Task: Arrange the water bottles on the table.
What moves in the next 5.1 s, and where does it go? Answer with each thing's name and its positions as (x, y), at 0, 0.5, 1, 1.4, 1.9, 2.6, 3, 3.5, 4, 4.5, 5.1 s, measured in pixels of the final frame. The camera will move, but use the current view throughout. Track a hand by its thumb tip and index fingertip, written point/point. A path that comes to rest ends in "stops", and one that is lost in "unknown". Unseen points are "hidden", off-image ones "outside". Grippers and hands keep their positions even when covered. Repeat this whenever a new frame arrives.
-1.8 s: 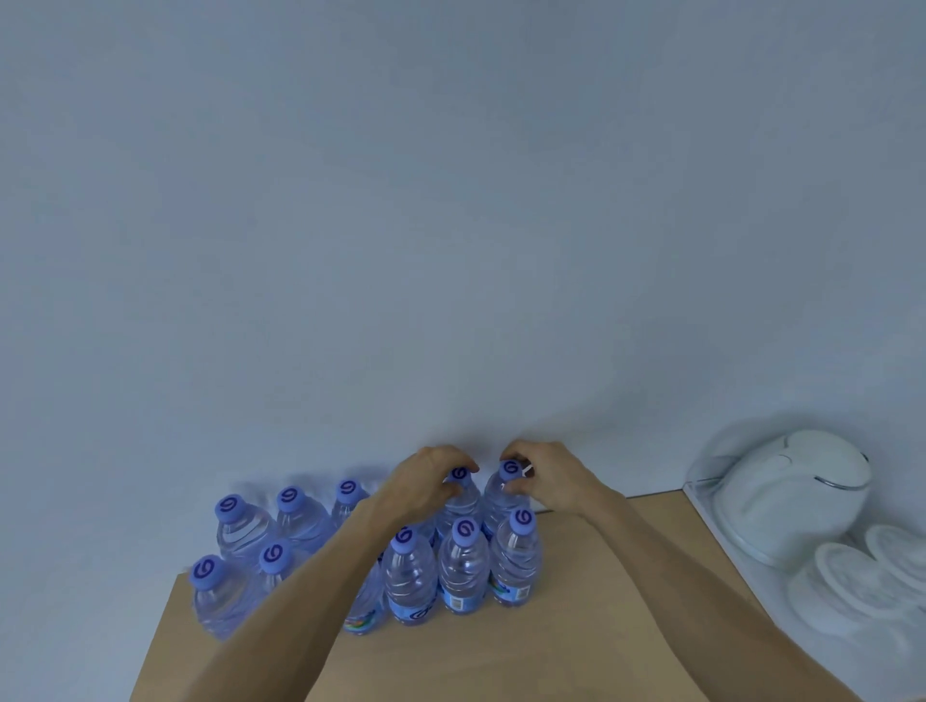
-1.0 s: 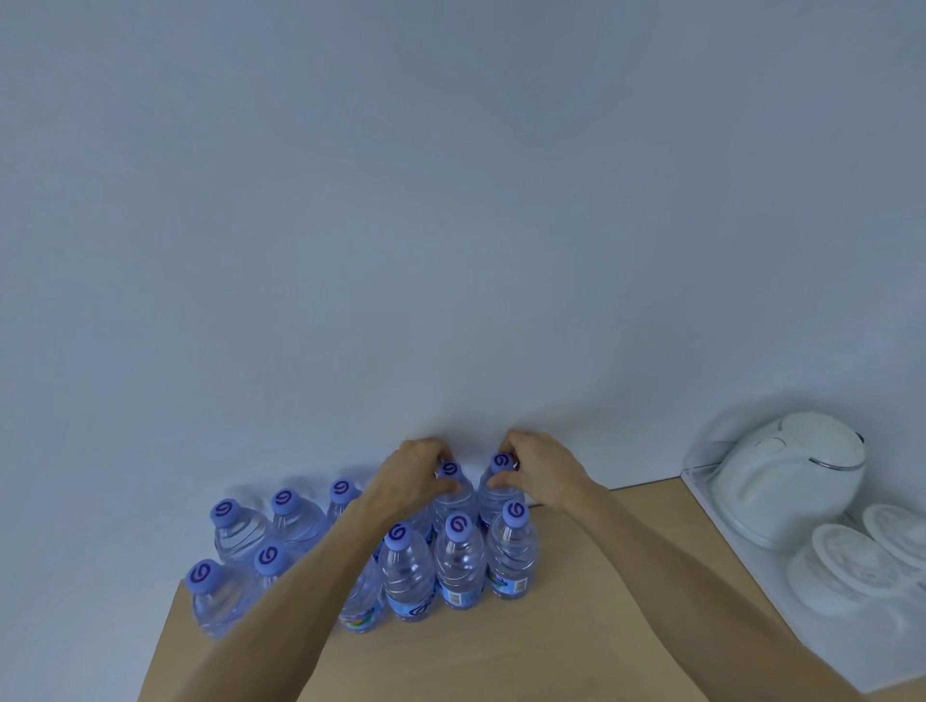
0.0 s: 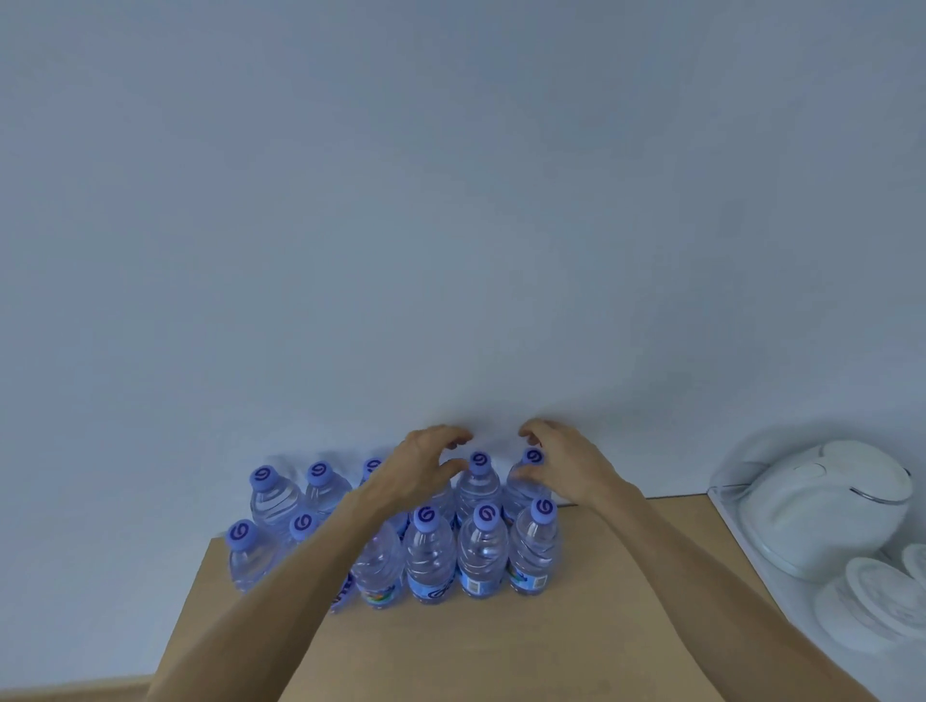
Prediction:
clear water bottle with blue cap: (255, 557) (255, 557) (242, 584) (238, 589) (239, 582) (238, 584) (247, 578) stops
clear water bottle with blue cap: (318, 553) (318, 553) (301, 574) (303, 573) (310, 569) (313, 570) (321, 585) stops
left hand: (463, 457)/(467, 431) (272, 475)/(292, 461) (219, 552)/(252, 526) (219, 547)/(258, 529) (247, 555)/(251, 526) (251, 567)/(252, 517) (345, 549)/(341, 503) (369, 537)/(357, 510) (375, 533)/(368, 499) (375, 533)/(365, 501) (345, 547)/(340, 504)
right hand: (515, 469)/(522, 435) (365, 491)/(377, 473) (284, 539)/(318, 522) (284, 550)/(315, 519) (294, 540)/(303, 510) (295, 549)/(303, 508) (393, 542)/(400, 494) (405, 536)/(442, 518) (410, 535)/(423, 508) (415, 532)/(423, 501) (390, 535)/(395, 489)

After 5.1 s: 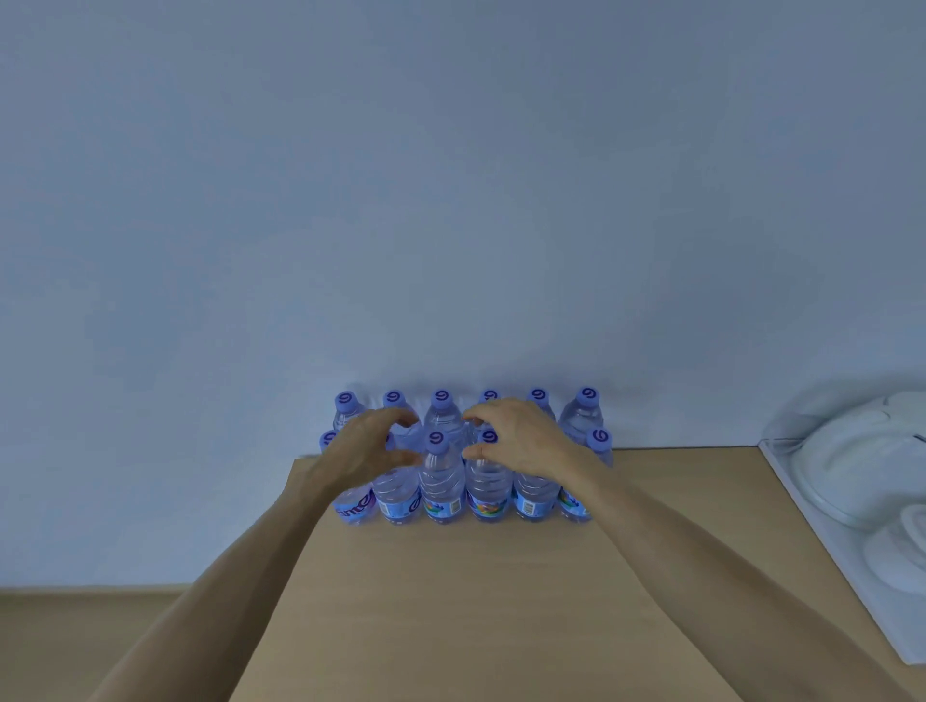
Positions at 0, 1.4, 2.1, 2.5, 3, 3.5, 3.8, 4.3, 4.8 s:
left hand: (420, 458)/(415, 424) (330, 454)/(333, 434) (329, 453)/(333, 434) (321, 455)/(335, 435) (335, 449)/(330, 435) (335, 449)/(325, 439) (347, 454)/(350, 419) (337, 447)/(341, 434) (426, 452)/(433, 419)
right hand: (461, 449)/(463, 413) (373, 455)/(381, 429) (373, 454)/(385, 429) (375, 455)/(385, 432) (376, 455)/(385, 432) (385, 454)/(383, 425) (421, 441)/(429, 418) (404, 448)/(404, 425) (446, 450)/(456, 426)

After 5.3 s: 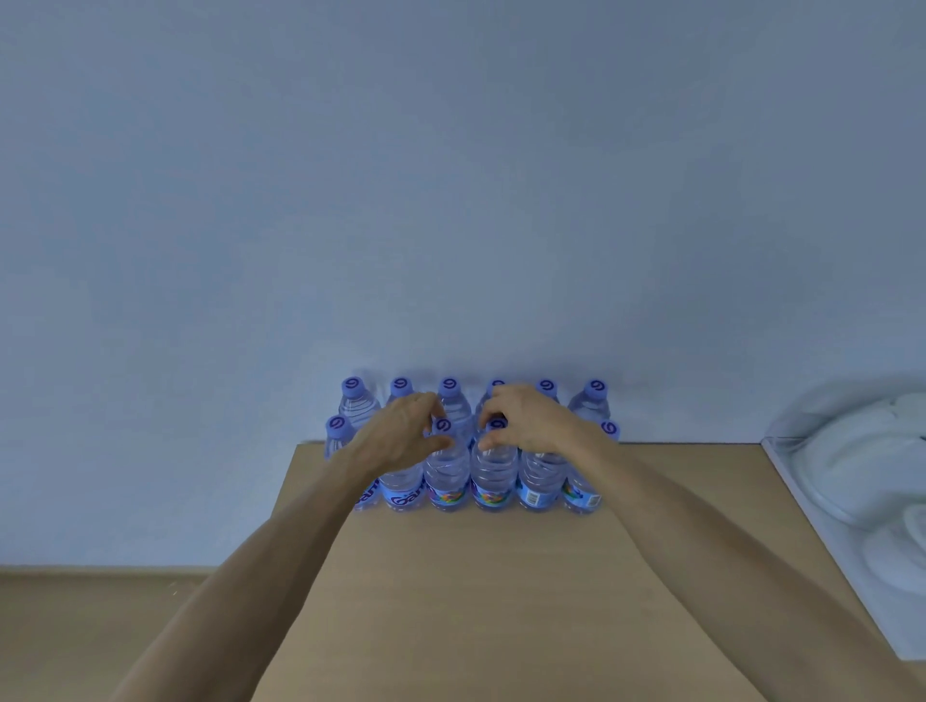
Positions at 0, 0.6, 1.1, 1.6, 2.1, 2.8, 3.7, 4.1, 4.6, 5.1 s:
clear water bottle with blue cap: (541, 476) (541, 476) (541, 476) (541, 476) (541, 476) (541, 476) (541, 476) (541, 476) (562, 469) (562, 468)
left hand: (451, 438)/(439, 418) (453, 442)/(450, 417) (456, 439)/(436, 421) (444, 441)/(447, 416) (446, 440)/(441, 415) (448, 444)/(444, 414) (447, 443)/(443, 415) (460, 447)/(461, 409) (501, 439)/(504, 417) (503, 443)/(503, 416)
right hand: (477, 444)/(479, 426) (478, 440)/(482, 425) (477, 442)/(481, 425) (477, 441)/(480, 424) (477, 442)/(481, 422) (484, 447)/(514, 438) (495, 442)/(489, 421) (506, 445)/(504, 408) (541, 446)/(558, 432) (548, 449)/(547, 422)

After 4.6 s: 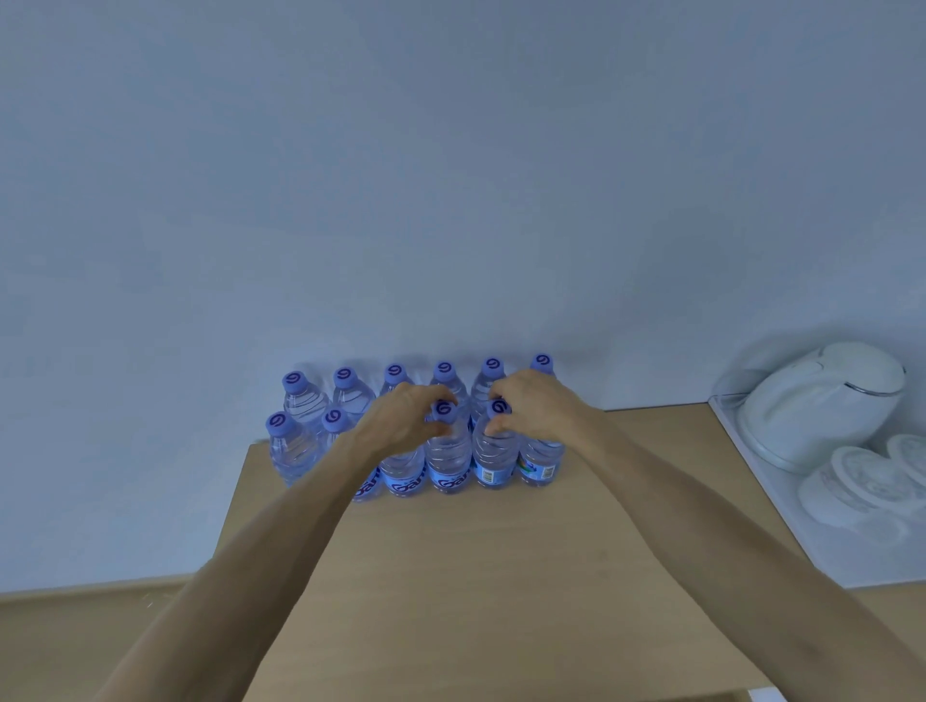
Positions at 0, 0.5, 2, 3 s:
left hand: (449, 422)/(451, 399) (450, 426)/(450, 398) (501, 421)/(506, 396) (482, 414)/(481, 386)
right hand: (487, 425)/(505, 409) (494, 428)/(494, 401) (546, 426)/(535, 403) (537, 422)/(540, 395)

